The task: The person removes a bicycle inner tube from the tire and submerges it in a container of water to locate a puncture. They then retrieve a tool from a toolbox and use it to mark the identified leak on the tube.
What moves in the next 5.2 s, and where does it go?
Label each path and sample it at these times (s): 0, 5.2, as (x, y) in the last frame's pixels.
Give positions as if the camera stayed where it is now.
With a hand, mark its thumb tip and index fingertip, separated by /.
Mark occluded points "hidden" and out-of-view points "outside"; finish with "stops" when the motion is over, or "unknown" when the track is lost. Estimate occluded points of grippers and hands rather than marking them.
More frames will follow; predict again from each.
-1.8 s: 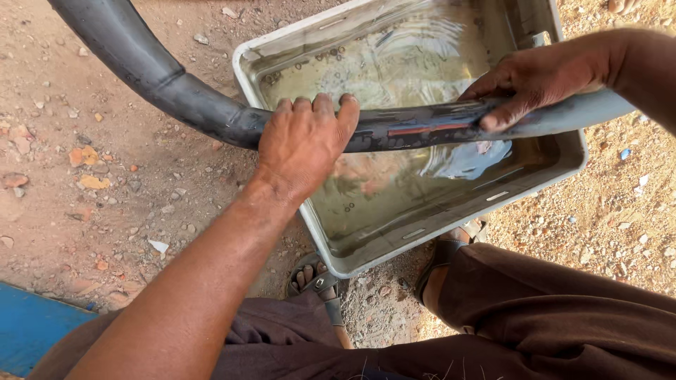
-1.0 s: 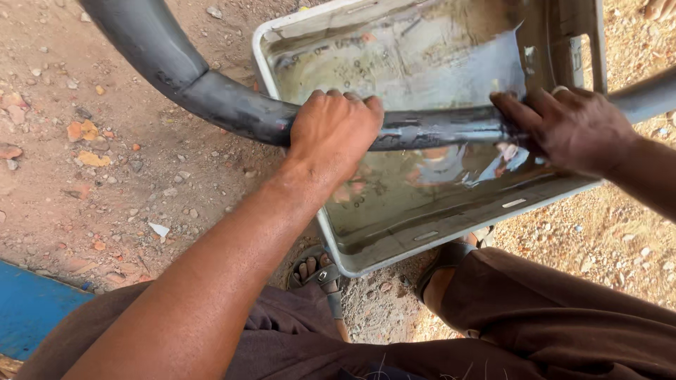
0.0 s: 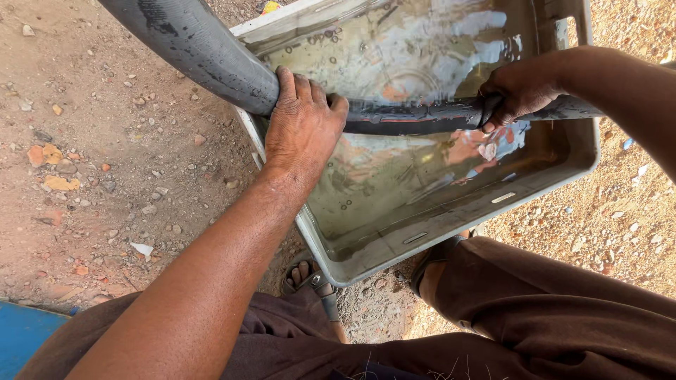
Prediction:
black bicycle inner tube: (412, 118) (322, 122)
right hand: (481, 142)/(479, 119) (364, 192)/(400, 78)

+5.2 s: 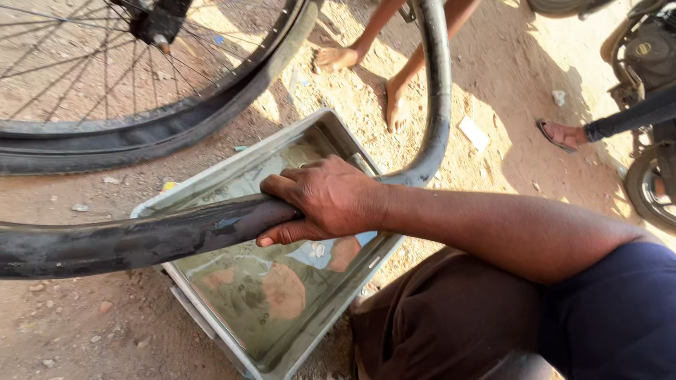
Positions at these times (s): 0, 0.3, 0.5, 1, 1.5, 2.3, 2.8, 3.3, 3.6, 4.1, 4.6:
black bicycle inner tube: (227, 224) (193, 222) (176, 249) (213, 228) (270, 223) (278, 220) (302, 201) (248, 174) (265, 197) (237, 187) (247, 201)
right hand: (263, 255)/(266, 192) (247, 248)/(232, 173) (246, 274)/(196, 185) (258, 257)/(215, 151) (317, 234)/(299, 195) (322, 229)/(317, 205) (358, 205)/(342, 171) (332, 262)/(297, 231) (322, 268)/(312, 264) (428, 212)/(427, 211) (355, 243)/(346, 246)

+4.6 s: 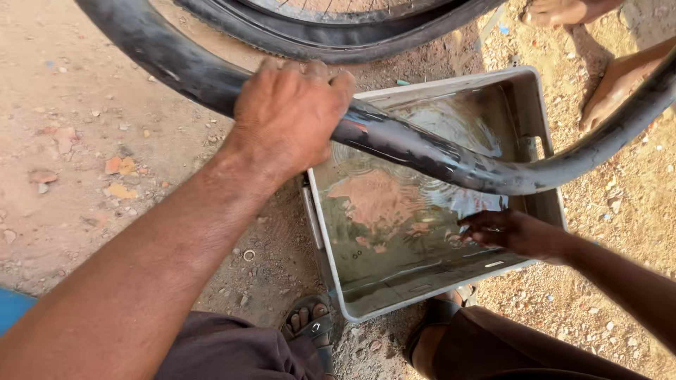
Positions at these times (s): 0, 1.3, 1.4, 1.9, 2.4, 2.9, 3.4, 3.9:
black bicycle inner tube: (401, 144) (399, 179) (400, 181) (392, 181) (389, 186) (388, 186) (393, 188) (386, 179)
thin wooden marker stick: hidden (427, 190) (433, 184) (409, 200) stops
left hand: (307, 127)/(322, 78) (335, 192)/(340, 172) (337, 201)/(341, 174) (339, 213)/(342, 177) (333, 216)/(337, 178) (331, 219)/(330, 182) (346, 224)/(361, 190) (330, 207)/(341, 168)
right hand: (477, 236)/(464, 234) (440, 206)/(434, 191) (449, 197)/(440, 185) (430, 221)/(420, 198) (429, 219)/(423, 196) (425, 216)/(414, 192) (424, 219)/(407, 196) (418, 241)/(412, 161)

